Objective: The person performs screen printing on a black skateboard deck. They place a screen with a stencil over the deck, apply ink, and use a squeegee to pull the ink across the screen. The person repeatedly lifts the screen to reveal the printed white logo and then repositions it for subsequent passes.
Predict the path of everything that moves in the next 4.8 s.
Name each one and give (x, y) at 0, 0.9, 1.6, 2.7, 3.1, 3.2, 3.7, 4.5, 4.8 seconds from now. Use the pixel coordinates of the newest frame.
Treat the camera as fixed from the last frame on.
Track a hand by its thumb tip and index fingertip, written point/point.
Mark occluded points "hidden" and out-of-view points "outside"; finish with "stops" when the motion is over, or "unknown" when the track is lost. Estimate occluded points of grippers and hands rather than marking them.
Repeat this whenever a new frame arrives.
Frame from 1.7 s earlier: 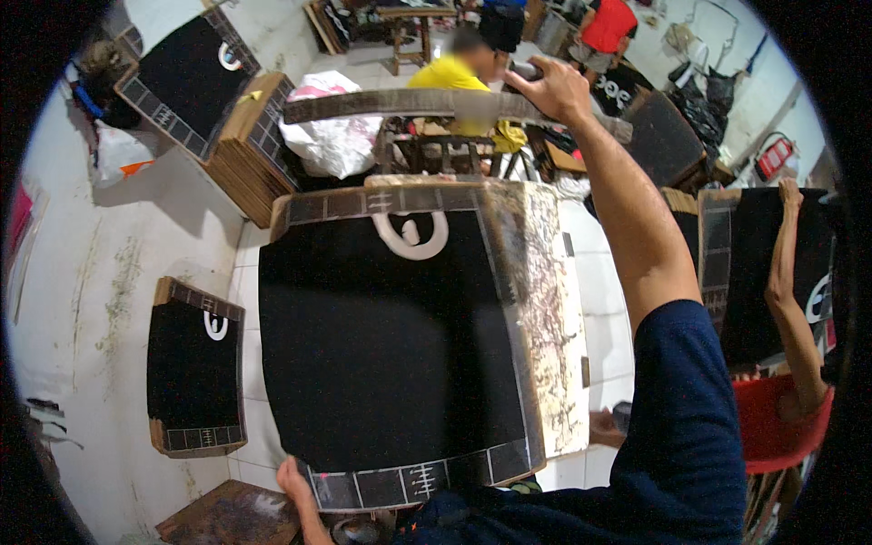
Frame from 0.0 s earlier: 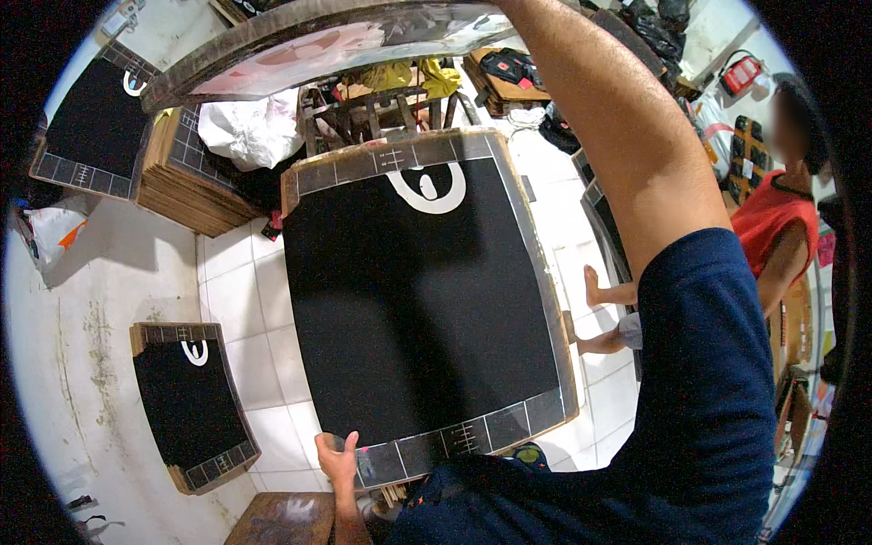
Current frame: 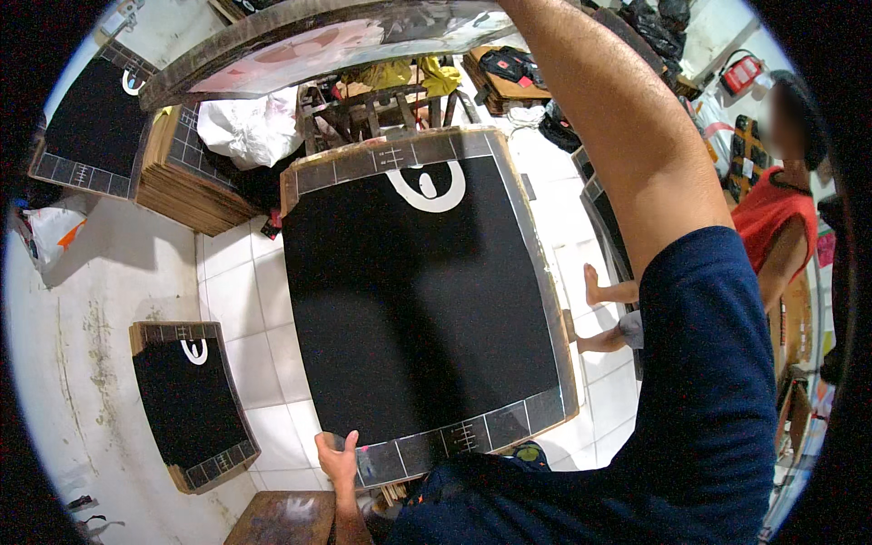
wooden screen printing frame: (357, 37) (354, 30) (342, 31) (379, 179) stops
small squeegee: hidden hidden hidden (419, 152) (437, 206) (433, 191) (442, 218) (433, 183) (442, 208)
board with black printed fabric: (425, 307) (424, 297) (423, 295) (409, 274) stops
left hand: (354, 434)/(327, 434) (356, 429)/(322, 428) (358, 422)/(327, 426) (368, 285)/(334, 255) (370, 286)/(335, 256) (370, 286)/(335, 256) (369, 279)/(339, 255) (363, 286)/(339, 259) (364, 277)/(341, 255)
right hand: outside outside outside (430, 157)/(421, 147) (444, 202)/(438, 194) (442, 192)/(435, 184) (453, 218)/(446, 210) (445, 188)/(438, 179) (455, 211)/(446, 202)

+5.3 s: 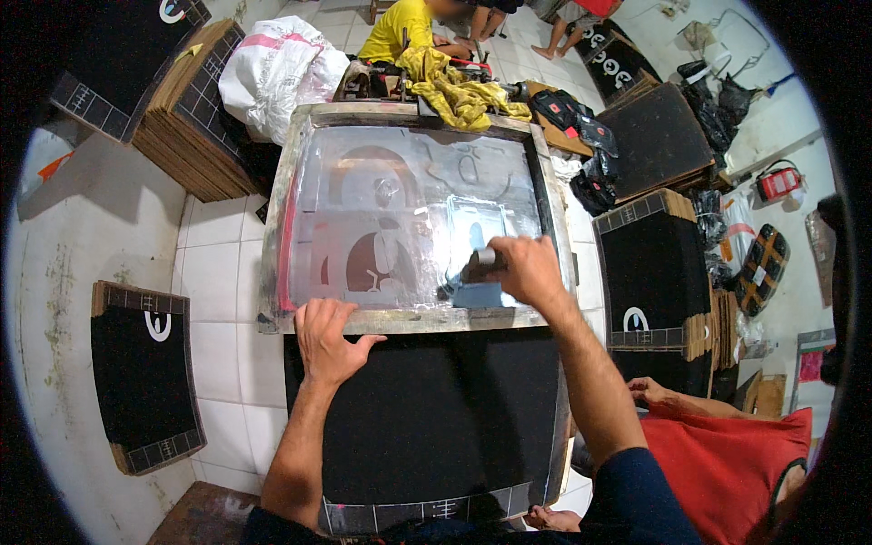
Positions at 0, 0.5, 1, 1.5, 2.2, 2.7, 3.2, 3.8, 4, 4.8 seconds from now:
wooden screen printing frame: (418, 217) (423, 218) (484, 136) (455, 22) (461, 23) (428, 38) (454, 52) (457, 63) (457, 62) (459, 34)
small squeegee: (486, 262) (482, 267) (577, 125) (613, 4) (627, 1) (604, 9) (571, 5) (584, 23) (594, 25) (556, 146)
board with black printed fabric: hidden hidden hidden hidden (335, 370) (284, 390) (157, 526) (301, 393) (367, 369) (425, 356)
left hand: (378, 336)/(354, 309) (377, 336)/(353, 310) (357, 204)/(294, 126) (302, 460)/(297, 461) (340, 497)/(331, 490) (269, 478)/(263, 472) unknown
right hand: (491, 273)/(492, 248) (491, 281)/(490, 260) (535, 137)/(583, 135) outside/(603, 9) outside/(610, 1) (571, 3)/(601, 5) (541, 6)/(569, 5) (553, 27)/(589, 16) (555, 33)/(589, 17) outside

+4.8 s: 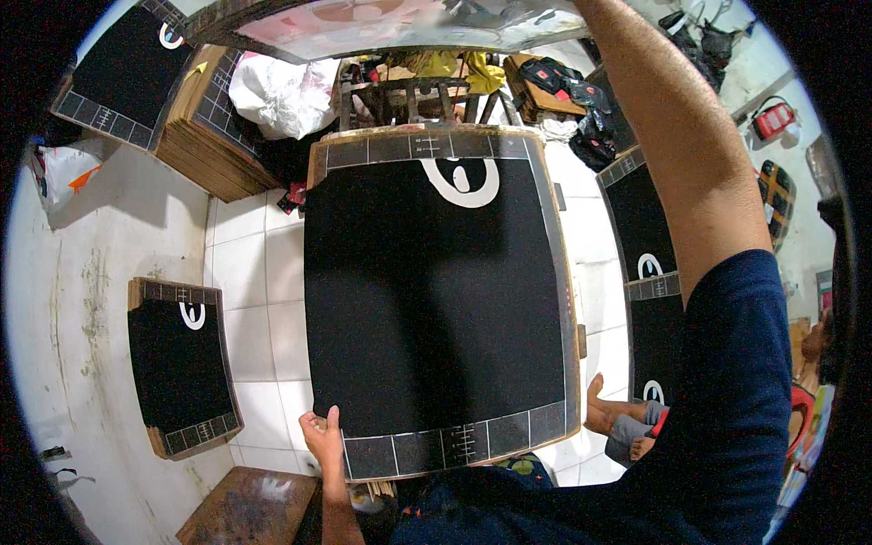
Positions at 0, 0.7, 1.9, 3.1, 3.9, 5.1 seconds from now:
wooden screen printing frame: (406, 20) (420, 135) (412, 172) (416, 173) (411, 165) (420, 25)
small squeegee: (495, 82) (483, 168) (456, 150) (466, 186) (469, 180) outside
left hand: (333, 408)/(318, 416) (262, 205)/(285, 196) (396, 275)/(367, 242) (387, 276)/(372, 243) (394, 264)/(373, 243) (288, 342)/(274, 341)
right hand: outside (464, 173)/(488, 154) (469, 157)/(462, 146) (479, 193)/(472, 181) (474, 188)/(472, 165) outside

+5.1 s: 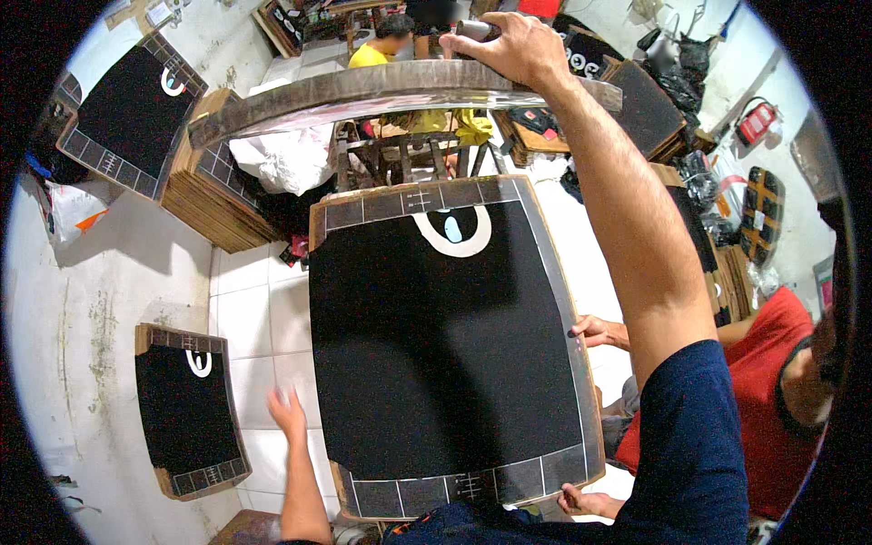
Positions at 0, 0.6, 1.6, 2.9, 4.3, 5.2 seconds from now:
wooden screen printing frame: (406, 90) (394, 73) (400, 84) (391, 77) (407, 232) (405, 227)
small squeegee: (477, 29) (507, 13) (456, 26) hidden (448, 200) (469, 274)
board with black printed fabric: hidden (368, 406) hidden (437, 349) (423, 336) (423, 336)
left hand: (295, 394)/(281, 393) (388, 514)/(389, 514) unknown
right hand: (446, 51)/(482, 24) (474, 21)/(508, 21) (431, 39)/(465, 29) (441, 8)/outside (461, 209)/(454, 199) (477, 273)/(474, 262)

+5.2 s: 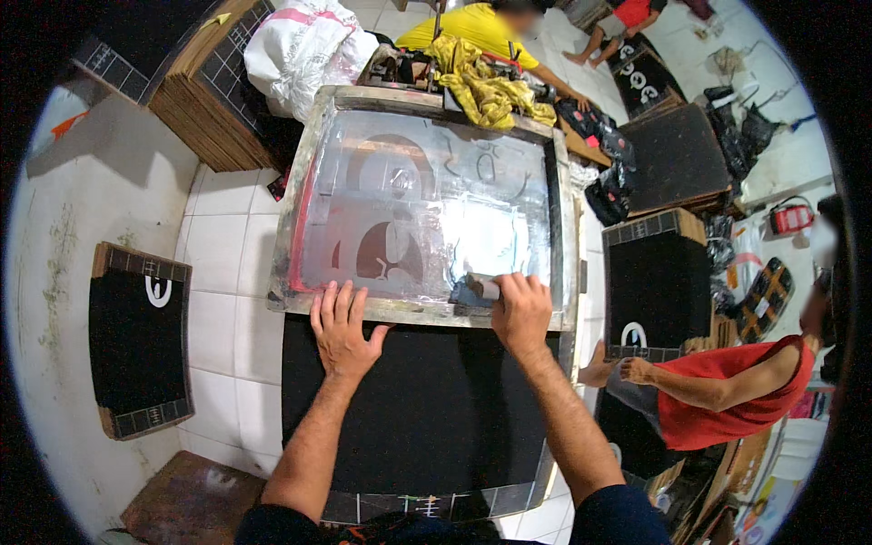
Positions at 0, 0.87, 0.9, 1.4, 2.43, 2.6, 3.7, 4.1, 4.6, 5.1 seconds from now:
wooden screen printing frame: (431, 207) (428, 206) (428, 206) (427, 206) (436, 148) (440, 37) (466, 43) (458, 34) (464, 38) (470, 28)
small squeegee: (490, 287) (492, 289) (492, 290) (503, 276) (621, 170) (673, 69) (649, 35) (628, 10) (643, 24) hidden
board with black printed fabric: hidden hidden hidden hidden hidden hidden (279, 376) outside (278, 379) (424, 361)
left hand: (383, 324)/(362, 287) (383, 330)/(364, 297) (383, 329)/(364, 296) (389, 322)/(365, 293) (392, 197)/(344, 91) (259, 268)/(206, 242) (263, 468)/(260, 467) unknown
right hand: (500, 289)/(501, 276) (506, 284)/(504, 272) (505, 293)/(503, 281) (503, 289)/(509, 266) (586, 165)/(627, 159) (631, 59)/(660, 53) (613, 25)/(642, 20) (599, 2)/(628, 2) (606, 18)/(637, 9) outside/(653, 11)

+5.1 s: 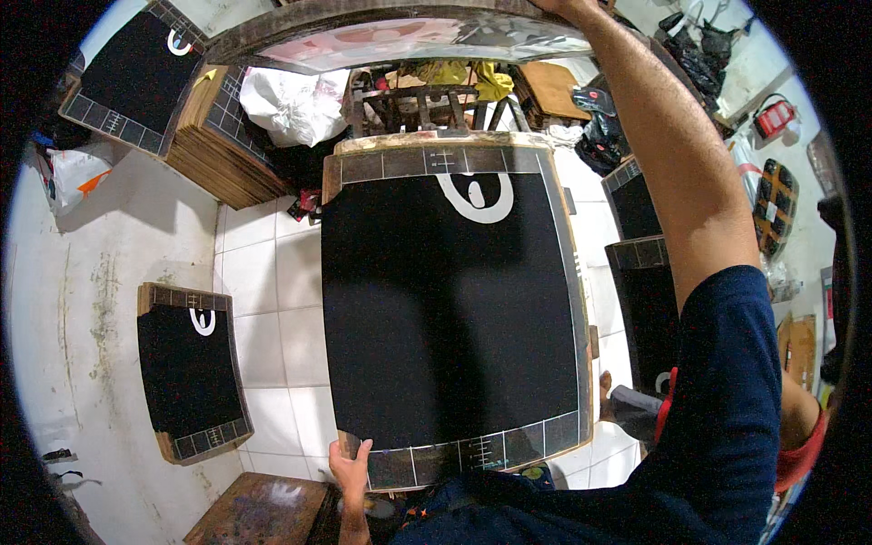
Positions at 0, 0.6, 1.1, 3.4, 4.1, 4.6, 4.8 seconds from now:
wooden screen printing frame: (402, 34) (407, 39) (415, 12) (417, 38) (431, 177) stops
small squeegee: hidden hidden hidden hidden (484, 199) (538, 201) (521, 176)
board with black printed fabric: (452, 313) (452, 306) (450, 295) stops
left hand: (366, 440)/(351, 441) (362, 436)/(336, 438) (356, 378)/(322, 370) (528, 245)/(511, 209) (397, 275)/(369, 246) (399, 282)/(372, 247) (399, 284)/(372, 249)
right hand: outside outside outside outside (499, 205)/(499, 194) (528, 196)/(548, 198) (513, 173)/(531, 175)

